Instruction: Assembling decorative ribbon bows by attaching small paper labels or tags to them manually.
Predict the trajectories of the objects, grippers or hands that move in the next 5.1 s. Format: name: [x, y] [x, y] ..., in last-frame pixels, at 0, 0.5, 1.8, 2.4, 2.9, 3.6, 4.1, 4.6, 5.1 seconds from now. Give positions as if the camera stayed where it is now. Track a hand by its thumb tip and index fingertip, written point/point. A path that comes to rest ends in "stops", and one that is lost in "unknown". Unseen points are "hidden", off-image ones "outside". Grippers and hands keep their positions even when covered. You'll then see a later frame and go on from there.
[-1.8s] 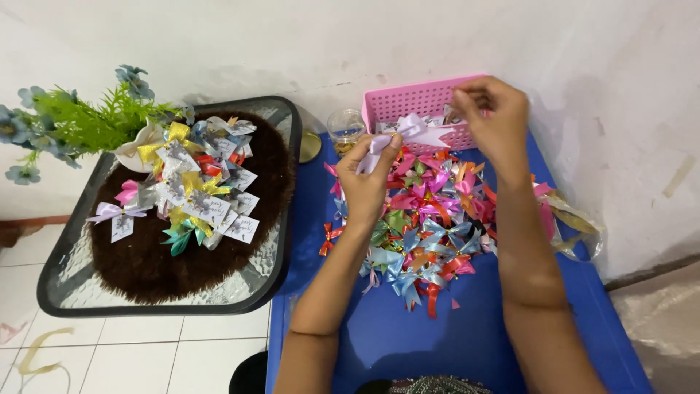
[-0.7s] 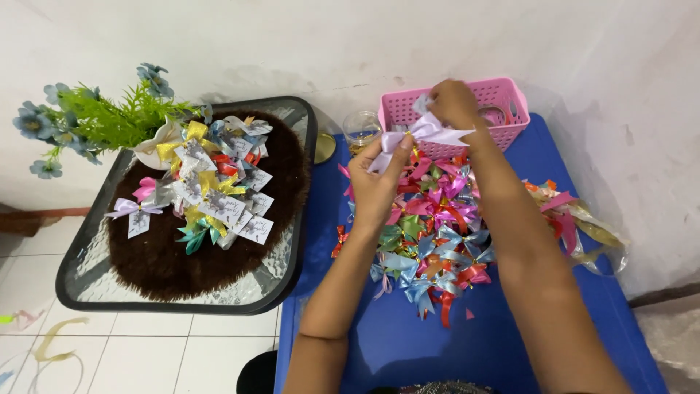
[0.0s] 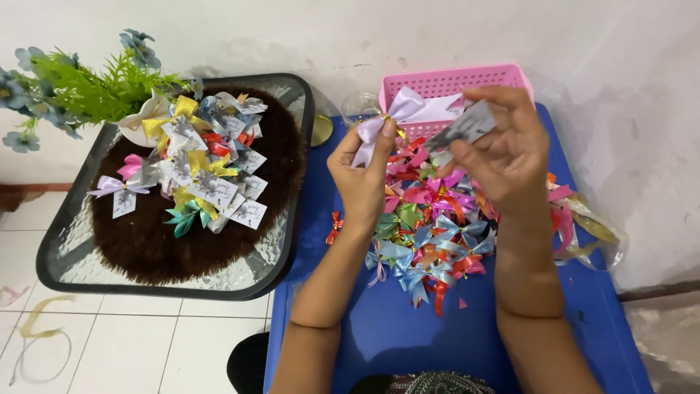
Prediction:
lavender ribbon bow: [392, 115] [380, 119] [386, 119] [396, 121] [399, 124] [408, 128] [410, 120] [412, 128] [407, 124]
printed paper tag: [462, 130] [428, 162] [418, 150] [423, 155] [427, 158] [433, 143] [434, 138] [434, 150] [423, 137]
left hand: [396, 123]/[391, 124] [374, 128]/[374, 128] [383, 131]/[388, 129] [393, 135]/[402, 133] [396, 138]/[405, 135] [391, 151]/[398, 139] [388, 155]/[405, 136] [410, 143]/[411, 161] [405, 136]/[409, 157]
right hand: [455, 146]/[478, 91] [414, 173]/[426, 158] [431, 148]/[418, 161] [438, 157]/[425, 164] [445, 160]/[429, 165] [448, 150]/[430, 151] [449, 142]/[429, 151] [474, 137]/[470, 121] [422, 157]/[428, 147]

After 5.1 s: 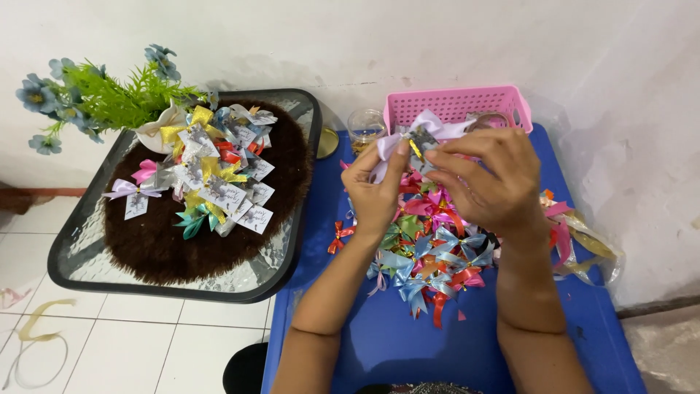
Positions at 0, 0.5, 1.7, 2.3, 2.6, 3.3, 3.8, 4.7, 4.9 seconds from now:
lavender ribbon bow: [410, 135] [438, 168] [437, 162] [442, 163] [434, 160] [444, 148] [437, 139] [253, 176] [184, 130]
printed paper tag: [424, 148] hidden [454, 171] [450, 170] [442, 170] [446, 165] [439, 164] [257, 194] [194, 146]
left hand: [408, 146]/[411, 167] [456, 170]/[455, 170] [450, 167]/[440, 161] [441, 166]/[439, 167] [430, 161]/[430, 163] [430, 156]/[432, 146] [429, 153]/[418, 139] [360, 130]/[366, 129] [364, 129]/[368, 129]
right hand: [424, 165]/[429, 156] [449, 144]/[454, 154] [450, 138]/[463, 139] [449, 148]/[458, 151] [442, 152]/[451, 151] [444, 146]/[450, 149] [453, 151]/[461, 114] [264, 175]/[259, 169] [218, 140]/[199, 125]

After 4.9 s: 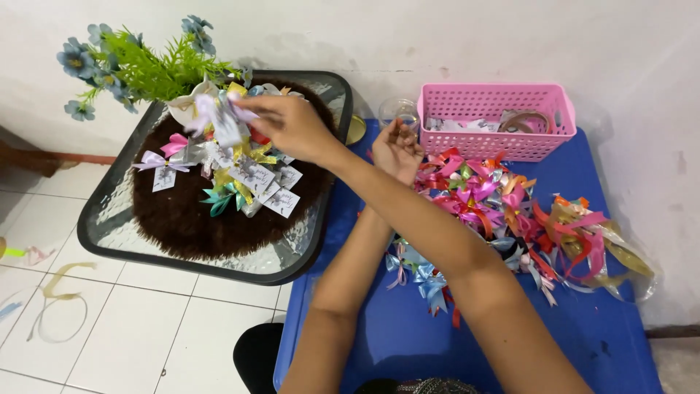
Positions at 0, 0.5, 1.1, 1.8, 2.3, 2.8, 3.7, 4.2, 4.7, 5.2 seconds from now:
orange ribbon bow: [571, 205] [571, 205] [573, 206] [576, 183] [538, 168] [524, 215] stops
light blue ribbon bow: hidden hidden hidden hidden hidden hidden hidden hidden [505, 187] [523, 172]
left hand: [395, 122]/[400, 122] [398, 122]/[401, 124] [407, 125]/[409, 125] [422, 124]/[426, 125] [515, 186]/[513, 160] [509, 182]/[510, 171] [505, 184]/[505, 181] [494, 175]/[496, 168] [492, 172]/[494, 165] [508, 182]/[517, 171]
right hand: [253, 123]/[235, 107] [411, 124]/[396, 102] [581, 210]/[596, 213] [603, 174]/[583, 168] [557, 166]/[553, 156] [594, 213]/[605, 197] [571, 219]/[557, 213] [510, 180]/[508, 173] [515, 175]/[520, 164] [542, 176]/[550, 166]

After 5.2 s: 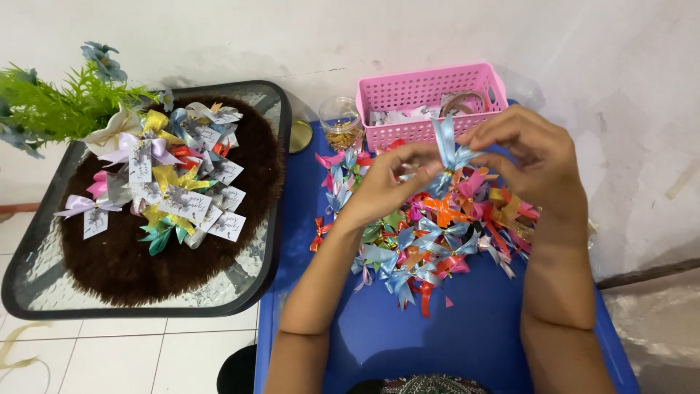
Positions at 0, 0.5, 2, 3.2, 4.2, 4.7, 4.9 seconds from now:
light blue ribbon bow: [452, 156] [418, 141] [439, 171] [445, 186] [435, 154] [436, 156] [426, 153]
left hand: [439, 169]/[448, 156] [430, 158]/[422, 153] [438, 185]/[434, 165] [432, 183]/[443, 161] [432, 161]/[426, 153] [432, 160]/[429, 158] [422, 157]/[419, 156]
right hand: [470, 158]/[474, 148] [433, 174]/[449, 127] [446, 173]/[452, 163] [444, 182]/[451, 174] [445, 162]/[445, 174] [442, 163]/[454, 117] [439, 169]/[453, 125]

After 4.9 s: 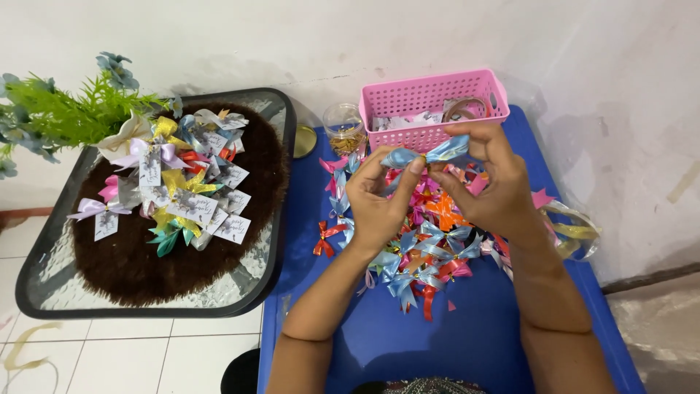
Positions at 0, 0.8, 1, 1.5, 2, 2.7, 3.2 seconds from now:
light blue ribbon bow: [427, 156] [439, 172] [439, 174] [443, 176] [438, 165] [433, 154] [427, 151]
left hand: [422, 161]/[419, 160] [439, 180]/[446, 176] [437, 182]/[446, 178] [443, 186]/[445, 177] [435, 173]/[436, 167] [432, 161]/[431, 154] [431, 163]/[425, 148]
right hand: [439, 172]/[452, 130] [453, 167]/[452, 164] [456, 167]/[453, 166] [459, 173]/[457, 174] [454, 171]/[446, 166] [439, 151]/[447, 140] [430, 161]/[456, 103]

